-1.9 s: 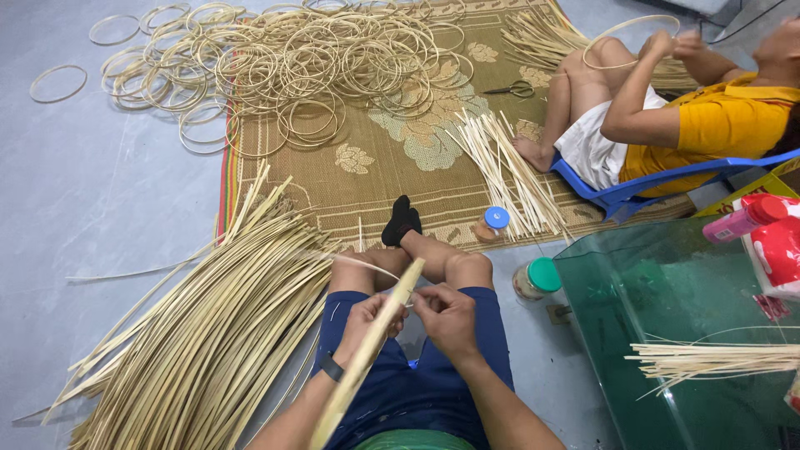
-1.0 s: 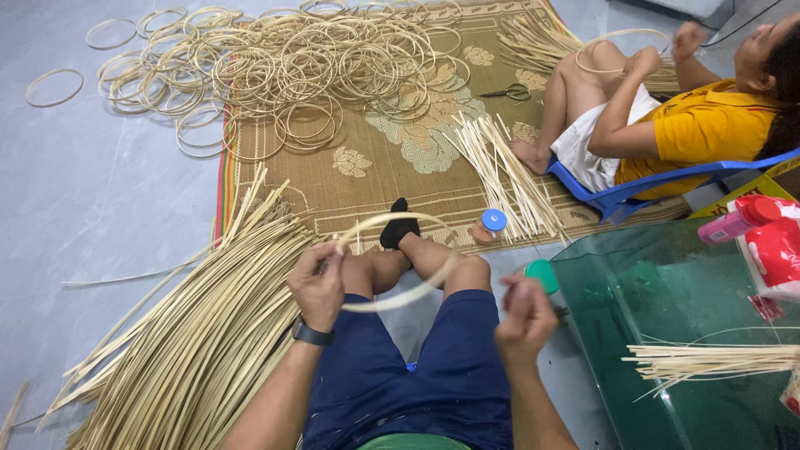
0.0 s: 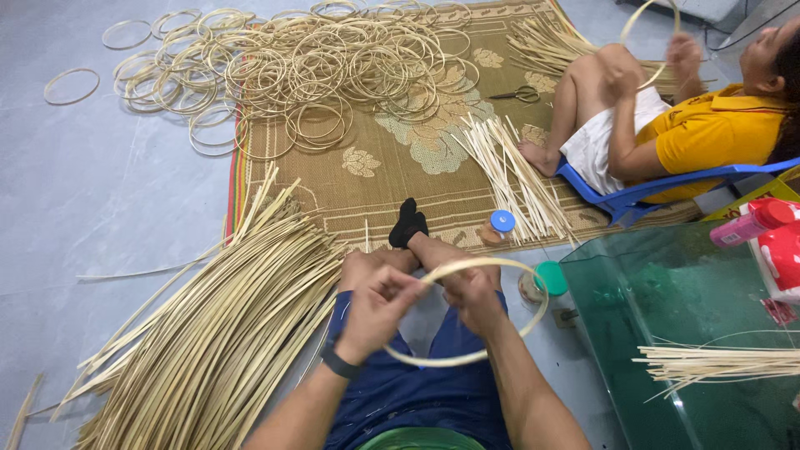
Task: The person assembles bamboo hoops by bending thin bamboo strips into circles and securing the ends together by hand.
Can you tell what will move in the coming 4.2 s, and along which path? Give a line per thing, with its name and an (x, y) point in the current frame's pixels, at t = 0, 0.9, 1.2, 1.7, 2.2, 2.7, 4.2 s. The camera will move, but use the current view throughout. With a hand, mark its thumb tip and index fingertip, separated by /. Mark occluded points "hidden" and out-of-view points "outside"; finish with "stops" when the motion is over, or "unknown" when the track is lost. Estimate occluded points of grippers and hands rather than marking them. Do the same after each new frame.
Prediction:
bamboo hoop: (460, 311) (447, 345) (453, 356) (455, 357) (448, 347) stops
thin pale binding strip: (456, 288) (482, 284) (415, 305) (404, 315) (451, 268) (490, 283) (496, 295)
left hand: (419, 289)/(417, 287) (407, 274)/(411, 286) (412, 270)/(427, 298) (407, 260)/(416, 312) (395, 277)/(393, 303) (386, 289)/(387, 313) (390, 350)/(389, 353)
right hand: (437, 272)/(430, 281) (464, 300)/(450, 310) (419, 309)/(444, 292) (410, 302)/(433, 298) (438, 276)/(465, 282) (467, 277)/(488, 298) (482, 287)/(497, 310)

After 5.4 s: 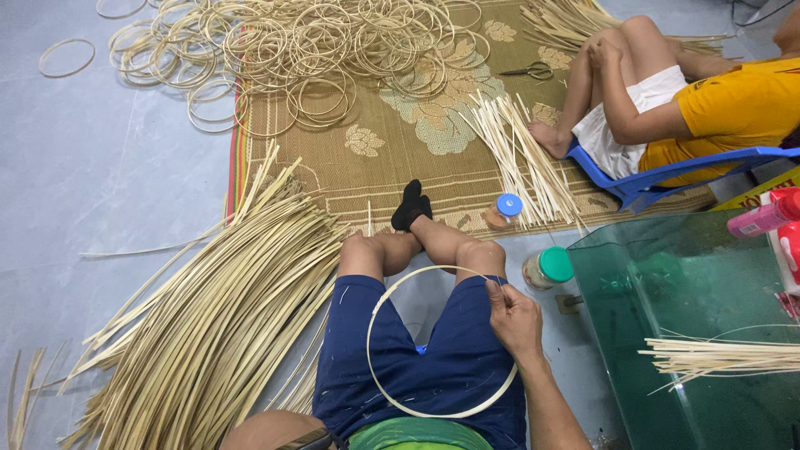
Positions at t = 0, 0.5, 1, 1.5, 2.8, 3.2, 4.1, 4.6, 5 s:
thin pale binding strip: (496, 284) (495, 284) (495, 284) hidden (536, 279) (531, 281) (527, 282) stops
left hand: (385, 375)/(389, 377) (372, 438)/(381, 433) outside (388, 298)/(388, 293) (371, 283)/(368, 311) (365, 290)/(365, 316) stops
right hand: (488, 282)/(502, 309) (488, 282)/(502, 309) (487, 283)/(500, 308) (494, 283)/(504, 311) (520, 293)/(496, 309) (512, 297)/(488, 313) stops

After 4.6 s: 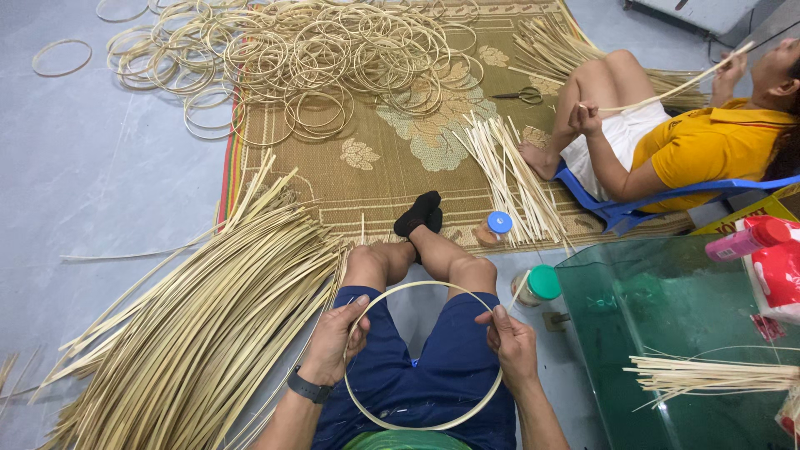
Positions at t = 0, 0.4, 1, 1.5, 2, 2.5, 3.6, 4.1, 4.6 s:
bamboo hoop: (424, 356) (423, 355) (424, 347) (422, 352) (422, 352) (431, 340) (437, 331) (440, 311) (442, 296)
thin pale binding strip: (518, 294) (516, 294) (532, 305) (526, 307) (532, 310) (547, 298) (561, 304) (569, 312) (570, 313)
left hand: (363, 299)/(362, 324) (363, 300)/(362, 325) (351, 302)/(362, 325) (348, 307)/(358, 329) (348, 306)/(357, 327) (358, 287)/(362, 312) (358, 277)/(357, 304) (351, 276)/(355, 304) (350, 274)/(355, 302)
right hand: (499, 309)/(477, 323) (499, 309)/(476, 323) (509, 313)/(485, 320) (503, 315)/(480, 324) (507, 316)/(480, 323) (523, 302)/(495, 312) (528, 303)/(506, 324) (539, 299)/(519, 320) (539, 295)/(523, 318)

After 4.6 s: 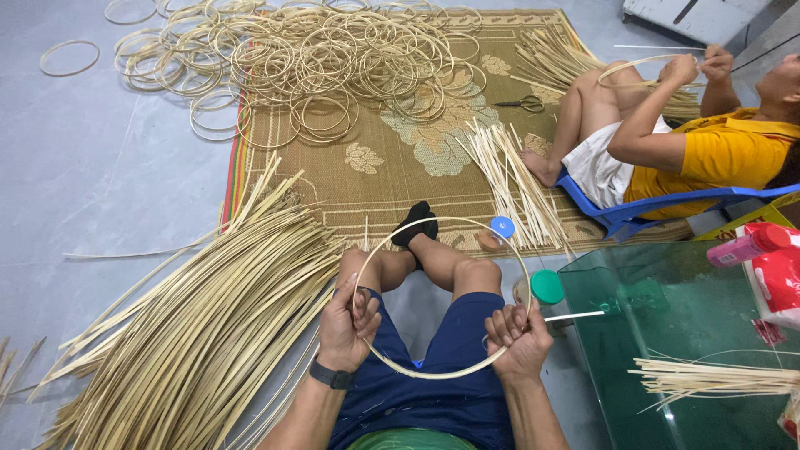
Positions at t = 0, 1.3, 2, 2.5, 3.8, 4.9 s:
bamboo hoop: (441, 297) (427, 318) (426, 307) (428, 300) (434, 341) (435, 313)
thin pale binding strip: (568, 316) (557, 305) (557, 313) (556, 311) (560, 296) (567, 310)
left hand: (350, 275)/(355, 303) (349, 269)/(353, 295) (335, 265)/(343, 291) (335, 267)/(346, 291) (359, 282)/(359, 311) (346, 281)/(352, 308)
right hand: (537, 298)/(522, 321) (527, 303)/(501, 322) (523, 303)/(506, 324) (526, 300)/(503, 320) (526, 293)/(519, 319) (531, 295)/(513, 318)

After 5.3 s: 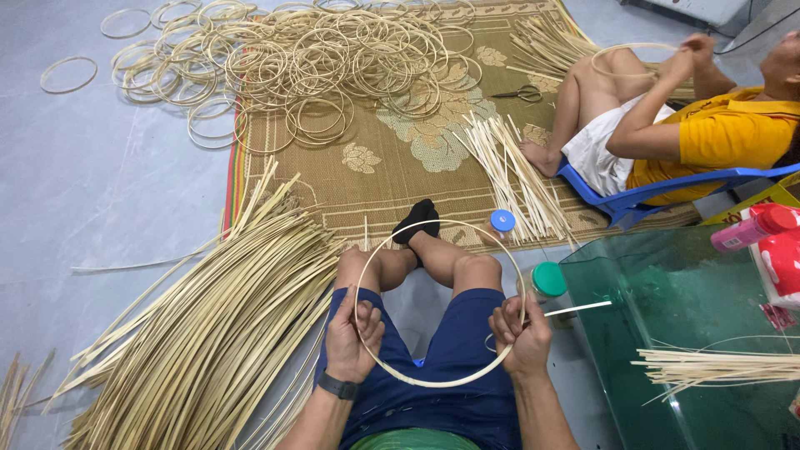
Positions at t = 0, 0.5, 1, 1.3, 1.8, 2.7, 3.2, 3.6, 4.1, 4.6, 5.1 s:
bamboo hoop: (439, 302) (440, 300) (442, 304) (431, 294) (434, 322) (426, 325) (427, 327) (423, 329) (419, 329) (419, 326) (417, 313)
thin pale binding strip: (570, 310) (568, 315) (578, 309) (562, 314) (566, 300) (553, 304) (552, 303) (547, 302) (543, 303) (541, 302) (546, 295)
left hand: (350, 290)/(358, 312) (348, 290)/(362, 316) (348, 287)/(366, 311) (339, 286)/(352, 315) (346, 285)/(362, 310) (344, 281)/(348, 308) (346, 282)/(351, 310) (342, 282)/(346, 310) (337, 283)/(343, 311) (335, 285)/(341, 308) (327, 280)/(336, 305)
right hand: (535, 292)/(515, 316) (535, 296)/(513, 314) (535, 292)/(513, 311) (524, 296)/(506, 315) (528, 288)/(503, 299) (520, 296)/(490, 310) (516, 295)/(488, 312) (515, 294)/(486, 311) (508, 294)/(481, 312) (508, 294)/(479, 310) (510, 288)/(485, 302)

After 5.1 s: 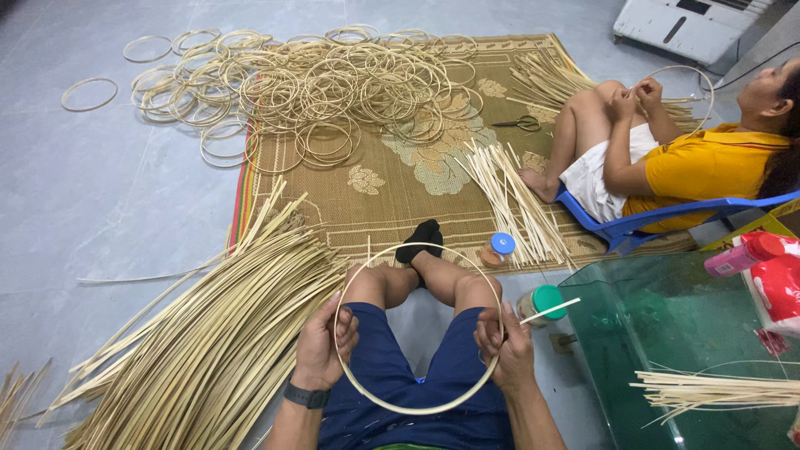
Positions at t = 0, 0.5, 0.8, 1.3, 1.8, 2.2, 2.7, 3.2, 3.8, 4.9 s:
bamboo hoop: (419, 328) (418, 337) (418, 338) (416, 337) (419, 296) (415, 272) (383, 309) hidden hidden hidden
thin pale binding strip: (545, 312) (542, 315) (539, 316) (537, 315) (532, 281) (522, 196) (420, 237) (439, 248) (462, 289) (682, 359)
left hand: (332, 292)/(340, 318) (336, 293)/(341, 319) (336, 296)/(342, 320) (335, 296)/(341, 319) (333, 273)/(340, 294) (335, 232)/(340, 254) (299, 278)/(311, 285) (249, 341)/(223, 320) (228, 328)/(223, 331) (228, 368)/(224, 374)
right hand: (510, 305)/(486, 318) (506, 307)/(482, 321) (505, 308)/(481, 322) (503, 308)/(478, 322) (509, 271)/(487, 282) (489, 216)/(469, 232) (422, 246)/(420, 250) (416, 264)/(414, 278) (438, 305)/(431, 315) (692, 333)/(723, 339)

